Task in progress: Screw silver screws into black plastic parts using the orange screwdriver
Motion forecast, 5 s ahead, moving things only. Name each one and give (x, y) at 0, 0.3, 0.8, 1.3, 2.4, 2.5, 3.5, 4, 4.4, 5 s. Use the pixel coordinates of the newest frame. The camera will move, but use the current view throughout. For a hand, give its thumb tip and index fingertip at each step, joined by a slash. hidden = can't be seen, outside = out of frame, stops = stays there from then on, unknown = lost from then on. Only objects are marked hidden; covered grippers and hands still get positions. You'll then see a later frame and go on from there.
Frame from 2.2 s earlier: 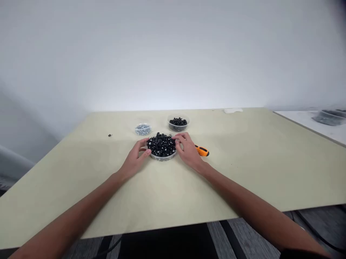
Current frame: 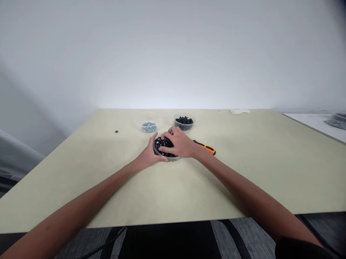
left hand: (168, 160)/(156, 132) (168, 160)/(157, 132) (169, 159)/(157, 132) (169, 160)/(158, 132) (170, 160)/(158, 132) (170, 160)/(158, 132) (151, 129)/(151, 121) (159, 142)/(156, 141) (160, 141)/(151, 147) (157, 141)/(151, 150)
right hand: (160, 149)/(162, 140) (159, 148)/(162, 141) (161, 148)/(163, 143) (163, 140)/(166, 142) (165, 142)/(162, 141) (163, 149)/(160, 142) (165, 131)/(166, 134) (182, 140)/(184, 137) (182, 137)/(183, 142) (180, 138)/(181, 141)

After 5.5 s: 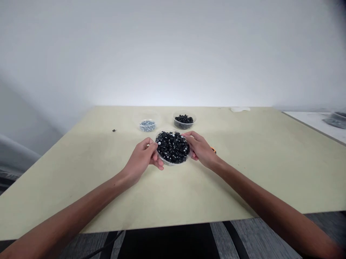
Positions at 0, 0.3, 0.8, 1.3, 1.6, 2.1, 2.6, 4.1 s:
small black plastic part: hidden hidden hidden hidden hidden hidden (183, 114) (171, 135)
left hand: (158, 142)/(153, 150) (156, 145)/(151, 153) (151, 123)/(152, 120) (151, 127)/(150, 124) (150, 122)/(151, 123) (149, 120)/(150, 121) (157, 116)/(155, 116) (170, 138)/(167, 137)
right hand: (183, 135)/(183, 139) (183, 139)/(182, 143) (181, 117)/(179, 115) (178, 122)/(178, 119) (181, 117)/(177, 116) (185, 121)/(183, 120) (183, 117)/(183, 114) (172, 138)/(172, 134)

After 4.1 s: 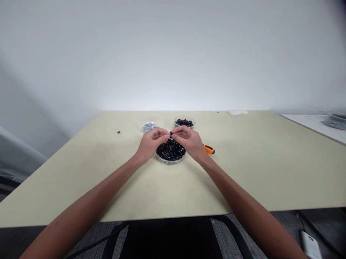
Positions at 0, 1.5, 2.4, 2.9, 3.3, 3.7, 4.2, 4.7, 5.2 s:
orange and black screwdriver: (206, 149) (206, 149) (206, 149) (194, 143) (205, 137) (189, 127) (196, 135) (192, 134) (192, 135)
small silver screw: (169, 135) (170, 140) (170, 141) (162, 134) (158, 129) (159, 129) (160, 136) (163, 133) (163, 134)
small black plastic part: (171, 133) (171, 138) (168, 138) (159, 134) (156, 130) (158, 129) (158, 136) (162, 133) (162, 134)
left hand: (170, 135)/(168, 136) (170, 141)/(169, 138) (167, 140)/(166, 139) (163, 135)/(163, 134) (159, 131)/(159, 129) (160, 131)/(160, 130) (160, 135)/(159, 134) (163, 134)/(162, 132) (163, 134)/(162, 133)
right hand: (172, 135)/(172, 133) (172, 141)/(173, 140) (171, 140)/(169, 138) (193, 138)/(193, 136) (213, 139)/(212, 137) (202, 124)/(202, 122) (208, 133)/(208, 132) (206, 134)/(205, 132) (204, 134)/(204, 132)

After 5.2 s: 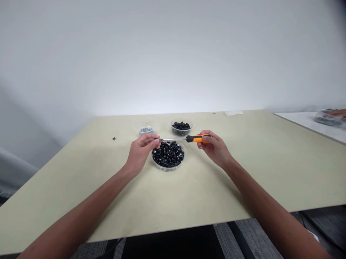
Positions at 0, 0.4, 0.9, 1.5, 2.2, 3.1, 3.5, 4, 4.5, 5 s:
right hand: (202, 137)/(201, 135) (203, 139)/(204, 133) (199, 136)/(198, 136) (199, 137)/(198, 132) (202, 134)/(201, 127) (203, 134)/(201, 127) (205, 132)/(201, 126) (203, 133)/(199, 128) (201, 137)/(200, 126) (204, 132)/(199, 130)

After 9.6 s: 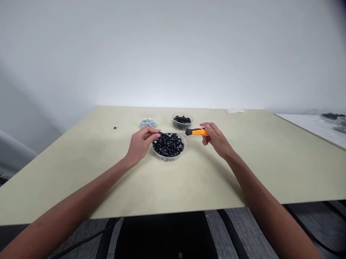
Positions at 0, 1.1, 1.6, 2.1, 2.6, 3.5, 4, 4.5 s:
orange and black screwdriver: (189, 132) (187, 133) (187, 133) (187, 134) (188, 133) (189, 133) (188, 137) (205, 135)
small black plastic part: (161, 133) (160, 134) (159, 133) (159, 133) (159, 133) (161, 134) (160, 134) (154, 130)
left hand: (160, 134)/(159, 134) (159, 134)/(158, 134) (158, 134)/(158, 134) (158, 134)/(157, 133) (158, 133)/(157, 132) (160, 136)/(159, 136) (158, 138)/(159, 137) (158, 133)/(156, 126)
right hand: (205, 125)/(200, 127) (204, 128)/(198, 128) (201, 130)/(199, 126) (203, 128)/(198, 127) (201, 134)/(199, 123) (205, 124)/(200, 129) (200, 130)/(203, 143) (223, 132)/(219, 140)

